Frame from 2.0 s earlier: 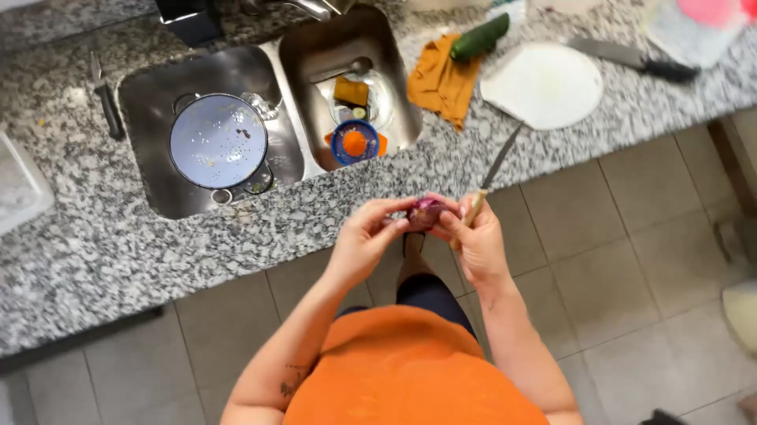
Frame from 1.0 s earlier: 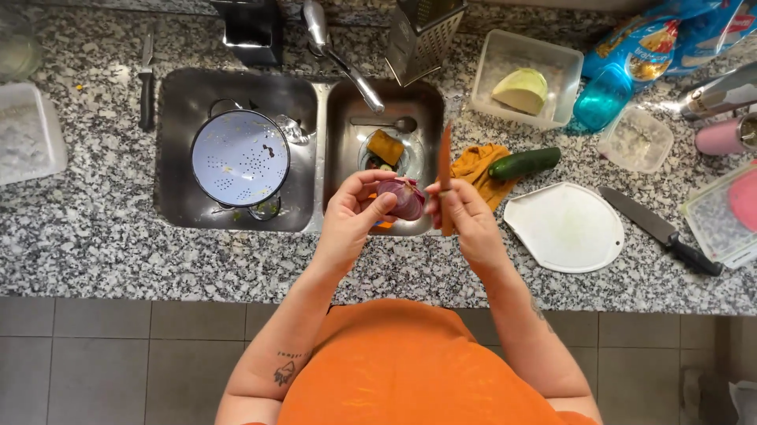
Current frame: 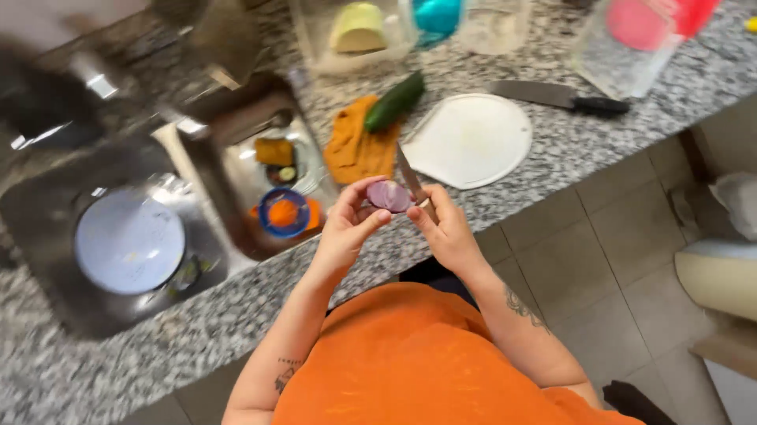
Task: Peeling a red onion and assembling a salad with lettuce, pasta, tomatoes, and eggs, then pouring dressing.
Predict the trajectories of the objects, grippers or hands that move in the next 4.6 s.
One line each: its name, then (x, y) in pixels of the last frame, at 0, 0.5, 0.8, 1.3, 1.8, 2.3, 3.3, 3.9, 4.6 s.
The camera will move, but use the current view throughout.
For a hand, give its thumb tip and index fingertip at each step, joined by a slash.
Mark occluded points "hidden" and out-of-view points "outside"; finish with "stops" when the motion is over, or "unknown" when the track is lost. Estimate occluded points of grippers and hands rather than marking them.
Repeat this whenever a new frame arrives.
red onion: (388, 196) (487, 137) (487, 133) (493, 141) (502, 145) (497, 139) (512, 132) stops
small serrated knife with cream handle: (413, 183) (527, 137) (506, 142) (511, 146) (514, 145) (517, 150) (526, 145) stops
left hand: (391, 212)/(380, 176) (498, 136)/(483, 122) (491, 133)/(484, 123) (505, 153)/(494, 129) (511, 156)/(494, 132) (500, 152)/(504, 138) (518, 137)/(508, 124) stops
right hand: (407, 209)/(411, 201) (536, 158)/(531, 144) (517, 162)/(512, 150) (525, 172)/(518, 155) (526, 169)/(521, 155) (527, 170)/(522, 156) (536, 170)/(530, 150) (533, 173)/(527, 151) (538, 168)/(532, 149)

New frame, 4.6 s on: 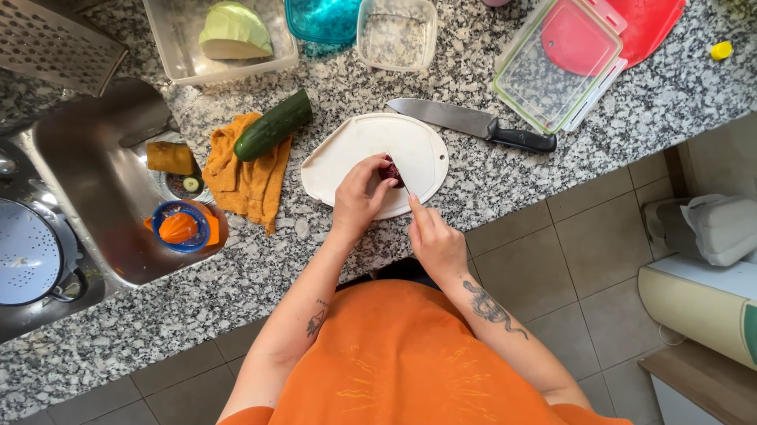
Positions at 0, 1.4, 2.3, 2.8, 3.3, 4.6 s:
right hand: (417, 219)/(410, 198) (408, 204)/(400, 187) (417, 221)/(410, 204) (413, 217)/(409, 198) (427, 228)/(422, 207) (413, 206)/(406, 189)

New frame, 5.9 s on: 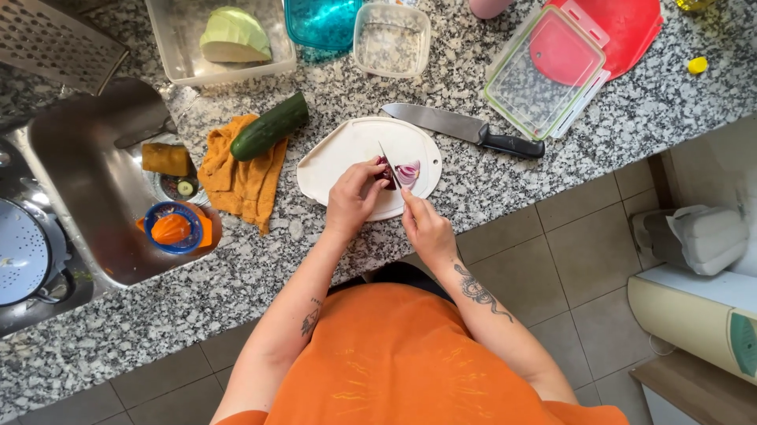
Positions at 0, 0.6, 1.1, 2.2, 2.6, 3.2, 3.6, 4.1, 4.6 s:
red onion: (386, 175) (386, 174) (386, 173) (379, 176) (381, 179) (385, 183) (363, 190) (365, 183) (364, 181)
small serrated knife with cream handle: (393, 175) (394, 176) (396, 179) (418, 187) (466, 209) (471, 204) (404, 197) (383, 190) (380, 188)
left hand: (389, 180)/(385, 170) (389, 181)/(385, 171) (392, 181)/(386, 171) (396, 211)/(422, 191) (395, 175)/(411, 159) (373, 192)/(388, 177) (363, 185)/(357, 158) (372, 197)/(364, 170) (371, 198)/(363, 173)
right hand: (407, 208)/(399, 193) (407, 209)/(399, 197) (405, 210)/(398, 196) (431, 213)/(424, 199) (480, 244)/(475, 231) (482, 233)/(479, 224) (421, 226)/(412, 207) (401, 223)/(388, 201) (397, 223)/(385, 200)

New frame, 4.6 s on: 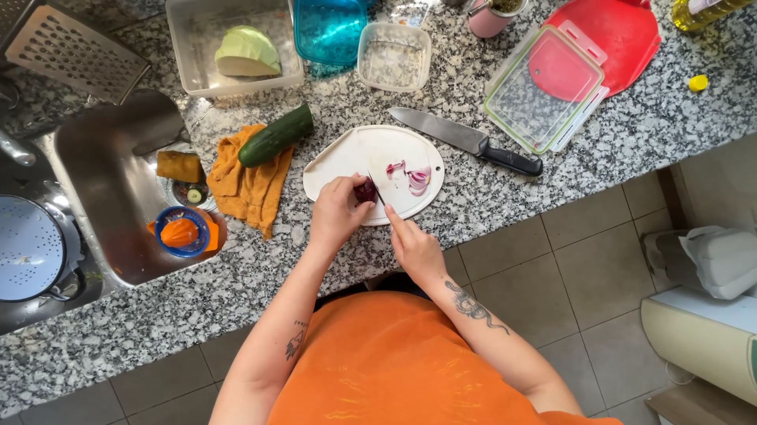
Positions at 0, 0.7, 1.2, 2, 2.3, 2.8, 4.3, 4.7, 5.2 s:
red onion: (364, 190) (365, 190) (363, 195) (390, 195) (410, 204) (393, 171) (385, 188) (378, 195) (392, 202)
small serrated knife with cream handle: (380, 196) (379, 199) (404, 194) (446, 209) (453, 186) (443, 141) (448, 159) (439, 154) (448, 146)
left hand: (371, 206)/(364, 182) (370, 208)/(363, 183) (369, 209)/(359, 179) (389, 208)/(411, 175) (414, 230)/(408, 184) (376, 177)/(376, 173) (386, 192)/(387, 174) (372, 189)/(377, 174) (366, 206)/(355, 205)
right hand: (396, 231)/(384, 208) (389, 223)/(378, 202) (414, 221)/(411, 201) (462, 239)/(457, 224) (452, 189)/(433, 193) (397, 164)/(418, 170) (373, 201)/(416, 201) (371, 210)/(411, 199) (400, 208)/(430, 202)

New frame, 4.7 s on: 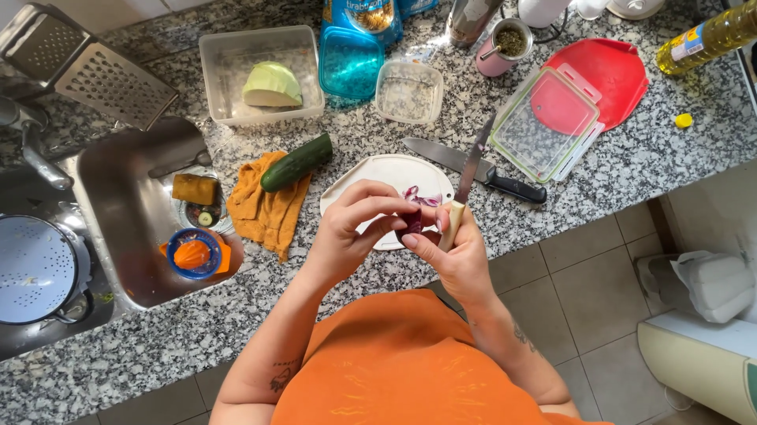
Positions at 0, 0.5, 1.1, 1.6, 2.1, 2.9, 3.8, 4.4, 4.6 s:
red onion: (410, 222) (423, 228) (430, 206) (435, 211) (428, 218) (434, 225) (429, 224) (423, 225) (419, 217)
small serrated knife with cream handle: (466, 184) (472, 176) (481, 168) (482, 189) (476, 204) (540, 208) (515, 196) (497, 177) (487, 174)
left hand: (407, 216)/(414, 203) (402, 232)/(393, 232) (392, 220)/(393, 211) (409, 212)/(419, 191) (408, 221)/(415, 193) (410, 239)/(421, 215) (409, 214)/(411, 219) (411, 212)/(403, 217) (408, 205)/(398, 210)
right hand: (402, 235)/(439, 225) (427, 234)/(454, 228) (419, 215)/(455, 209) (414, 220)/(457, 225) (416, 223)/(435, 204) (424, 235)/(461, 233) (412, 238)/(454, 233) (425, 232)/(463, 221) (421, 225)/(456, 210)

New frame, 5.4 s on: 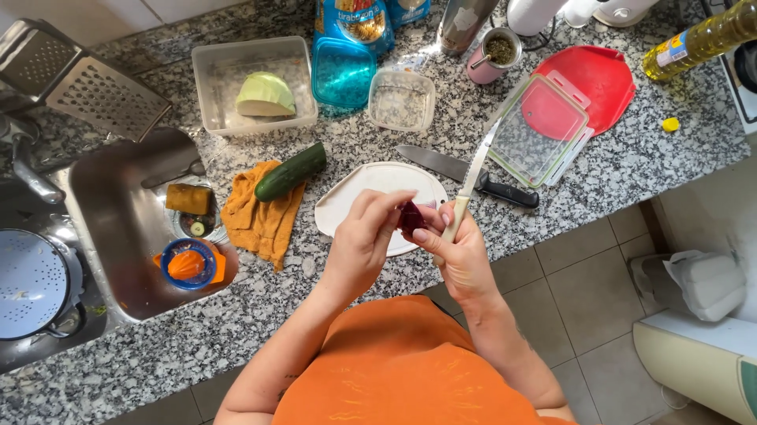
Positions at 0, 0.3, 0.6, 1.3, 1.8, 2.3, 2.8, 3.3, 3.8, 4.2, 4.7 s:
red onion: (413, 221) (412, 216) (408, 217) (407, 216) (403, 211) (405, 204) (435, 200) (356, 212) (117, 246) (31, 208) (33, 205)
small serrated knife with cream handle: (472, 178) (476, 182) (467, 181) (459, 178) (450, 182) (452, 192) (477, 191) (417, 180) (149, 201) (62, 167) (61, 167)
dark red onion peel: hidden hidden hidden hidden (384, 220) (378, 218) (381, 196) (375, 204) (369, 213) stops
left hand: (393, 210)/(407, 193) (403, 221)/(410, 194) (386, 217)/(404, 194) (390, 216)/(398, 212) (396, 214)/(384, 206) (392, 213)/(391, 181) (391, 211)/(390, 182) (356, 232)/(336, 199) outside outside outside
right hand: (417, 230)/(447, 220) (411, 233)/(448, 222) (403, 234)/(440, 226) (405, 229)/(440, 215) (400, 219)/(431, 217) (404, 218)/(431, 222) (442, 208)/(460, 207) (366, 228)/(400, 209) (122, 261)/(153, 235) (36, 224)/(62, 207) (36, 222)/(63, 208)

